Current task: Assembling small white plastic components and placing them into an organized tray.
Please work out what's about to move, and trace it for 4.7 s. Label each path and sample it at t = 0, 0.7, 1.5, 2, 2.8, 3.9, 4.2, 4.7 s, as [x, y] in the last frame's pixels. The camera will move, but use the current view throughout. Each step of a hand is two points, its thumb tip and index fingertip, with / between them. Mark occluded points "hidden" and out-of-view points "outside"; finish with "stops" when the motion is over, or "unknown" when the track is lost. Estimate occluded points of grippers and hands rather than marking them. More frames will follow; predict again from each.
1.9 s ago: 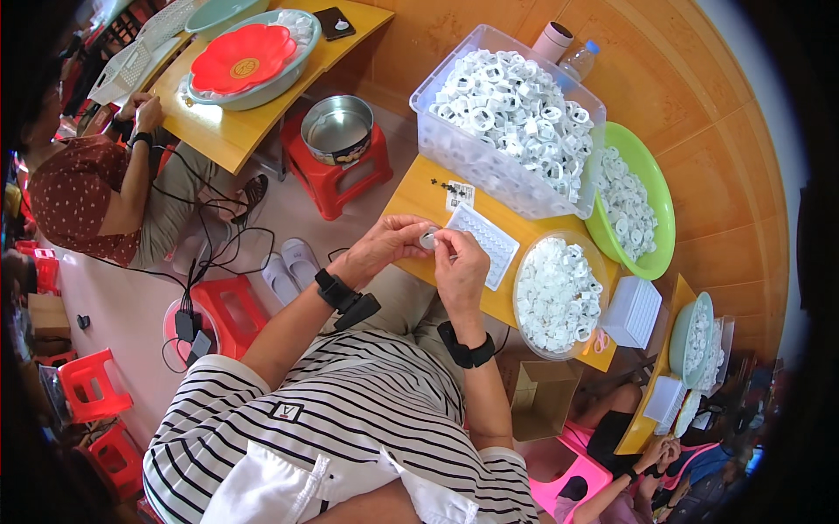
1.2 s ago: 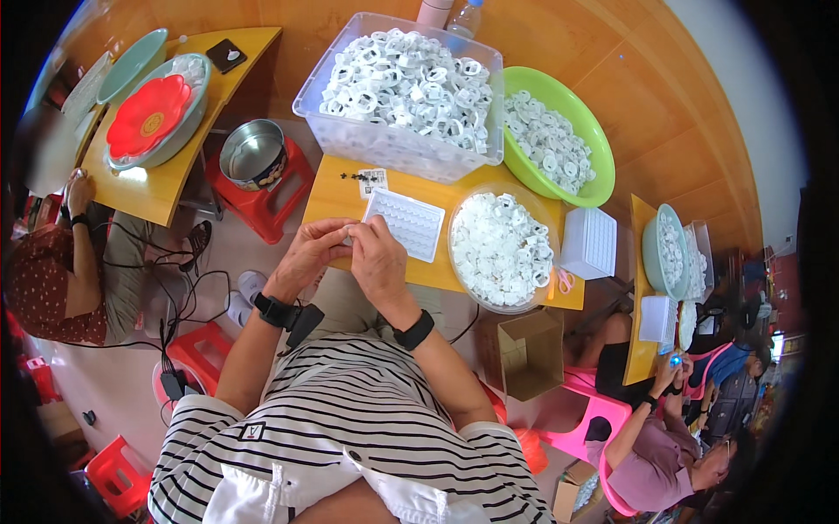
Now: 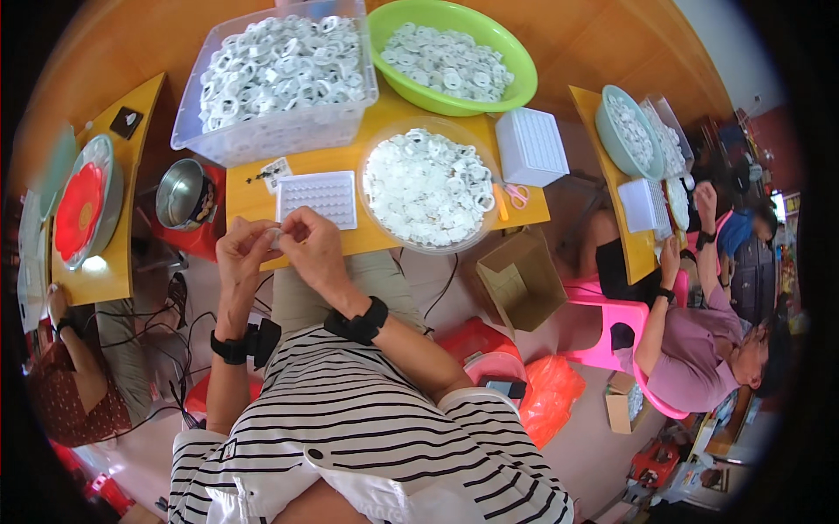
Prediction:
small white plastic component: [277, 240] [286, 227] [291, 234] [286, 240] [293, 232] [296, 230] [399, 186] hidden
left hand: [271, 235]/[277, 226] [277, 239]/[277, 216] [280, 246]/[286, 221] [277, 245]/[287, 222] [280, 237]/[286, 220] [278, 226]/[280, 212] [255, 224]/[251, 217] [247, 224]/[245, 219]
right hand: [279, 232]/[286, 231] [297, 225]/[297, 219] [293, 240]/[295, 222] [288, 239]/[295, 231] [303, 235]/[303, 221] [310, 233]/[309, 225] [407, 191]/[405, 180] [539, 164]/[539, 158]

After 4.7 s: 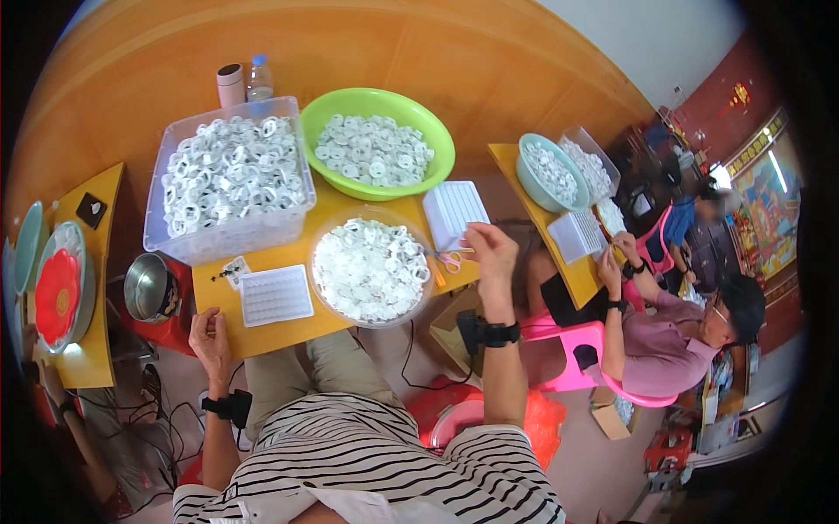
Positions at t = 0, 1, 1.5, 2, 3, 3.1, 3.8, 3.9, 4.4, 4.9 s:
right hand: [468, 233]/[468, 226] [594, 260]/[589, 263] [599, 257]/[593, 260] [602, 254]/[596, 260] [601, 246]/[596, 251] [600, 246]/[595, 250] [600, 248]/[598, 246] [603, 249]/[598, 246] [595, 248]/[600, 248] [594, 245]/[590, 251]

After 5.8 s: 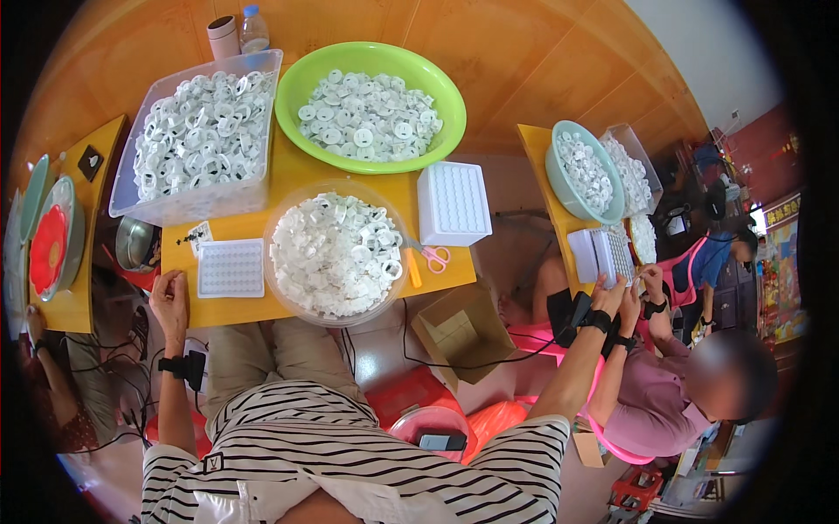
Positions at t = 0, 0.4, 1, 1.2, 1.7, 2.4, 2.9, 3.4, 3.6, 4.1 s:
white plastic cell tray with green sticker: [231, 267] [231, 267] [231, 267] [231, 267] [231, 267] [231, 267] [231, 267] [238, 263] [232, 272] [171, 316]
white plastic button-cell tray: [616, 255] [630, 265] [610, 225] [528, 208] [229, 299] [200, 327] [192, 328] stops
left hand: [181, 274]/[180, 272] [183, 272]/[181, 270] [161, 277]/[164, 267] [187, 294]/[207, 277] [170, 282]/[208, 267] [157, 311]/[189, 289] [153, 315]/[179, 290] [152, 318]/[173, 292] [148, 319]/[173, 293] [155, 307]/[189, 284]
right hand: [621, 276]/[620, 275] [634, 280]/[631, 280] [623, 264]/[617, 254] [553, 265]/[545, 248] [250, 322]/[247, 304] [211, 340]/[222, 318] [210, 333]/[224, 309] [252, 271]/[239, 230] [244, 266]/[235, 240] [197, 333]/[174, 330]

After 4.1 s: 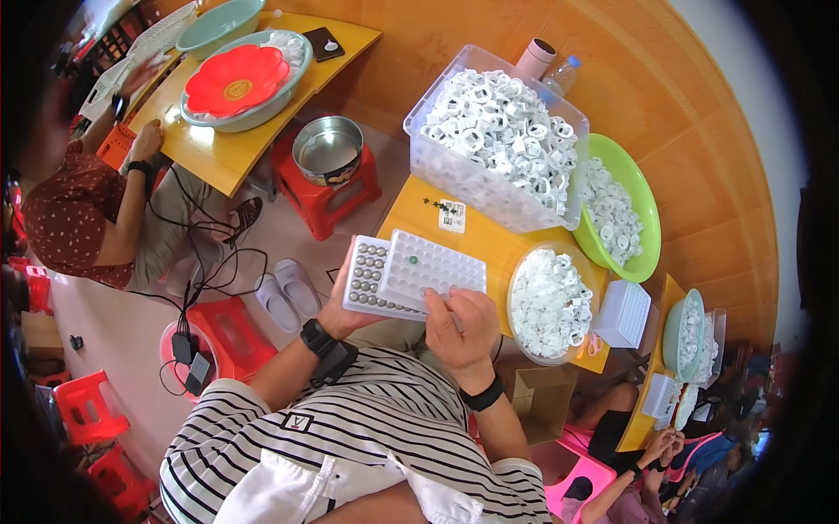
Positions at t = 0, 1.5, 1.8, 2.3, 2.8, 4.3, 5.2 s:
white plastic cell tray with green sticker: [433, 275] [433, 284] [434, 287] [437, 302] [428, 297] [442, 259] [430, 271]
white plastic button-cell tray: [370, 276] [427, 299] [427, 304] [431, 319] [419, 313] [456, 231] [441, 245]
left hand: [356, 237]/[412, 243] [401, 235]/[457, 251] [399, 236]/[459, 256] [412, 250]/[462, 274] [408, 252]/[448, 268] [409, 252]/[426, 224] [401, 240]/[405, 237]
right hand: [442, 304]/[433, 291] [432, 323]/[427, 308] [451, 324]/[459, 303] [471, 311]/[466, 299] [467, 308]/[458, 301] [476, 277]/[480, 258] [470, 276]/[473, 262]

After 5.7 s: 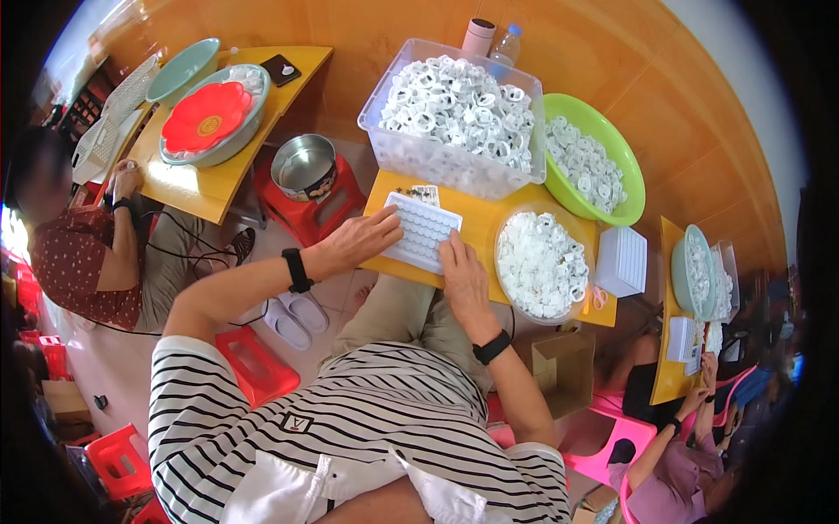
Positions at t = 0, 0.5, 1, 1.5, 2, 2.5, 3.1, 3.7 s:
white plastic cell tray with green sticker: [416, 265] [408, 238] stops
white plastic button-cell tray: [421, 233] [408, 232] [470, 194] [639, 267] [628, 260] stops
left hand: [377, 241]/[388, 235] [345, 235]/[355, 215] [358, 221]/[363, 207] [347, 230]/[350, 215] [355, 227]/[357, 215] stops
right hand: [449, 264]/[444, 246] [437, 270]/[434, 261] [519, 237]/[520, 228] [651, 296]/[651, 291] [645, 283]/[641, 281] [627, 260]/[638, 256] [623, 263]/[633, 259] [620, 263]/[643, 256]

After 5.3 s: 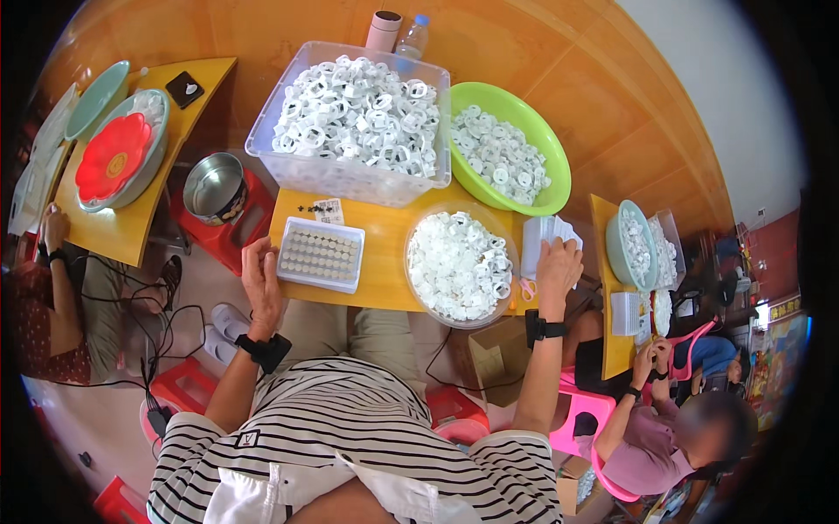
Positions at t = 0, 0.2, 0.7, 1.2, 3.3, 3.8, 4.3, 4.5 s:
right hand: [545, 247]/[557, 245] [539, 245]/[556, 240] [565, 260]/[571, 249] [589, 267]/[594, 257] [539, 253]/[573, 237] [532, 252]/[567, 237] [535, 266]/[551, 255] [497, 282]/[503, 275]

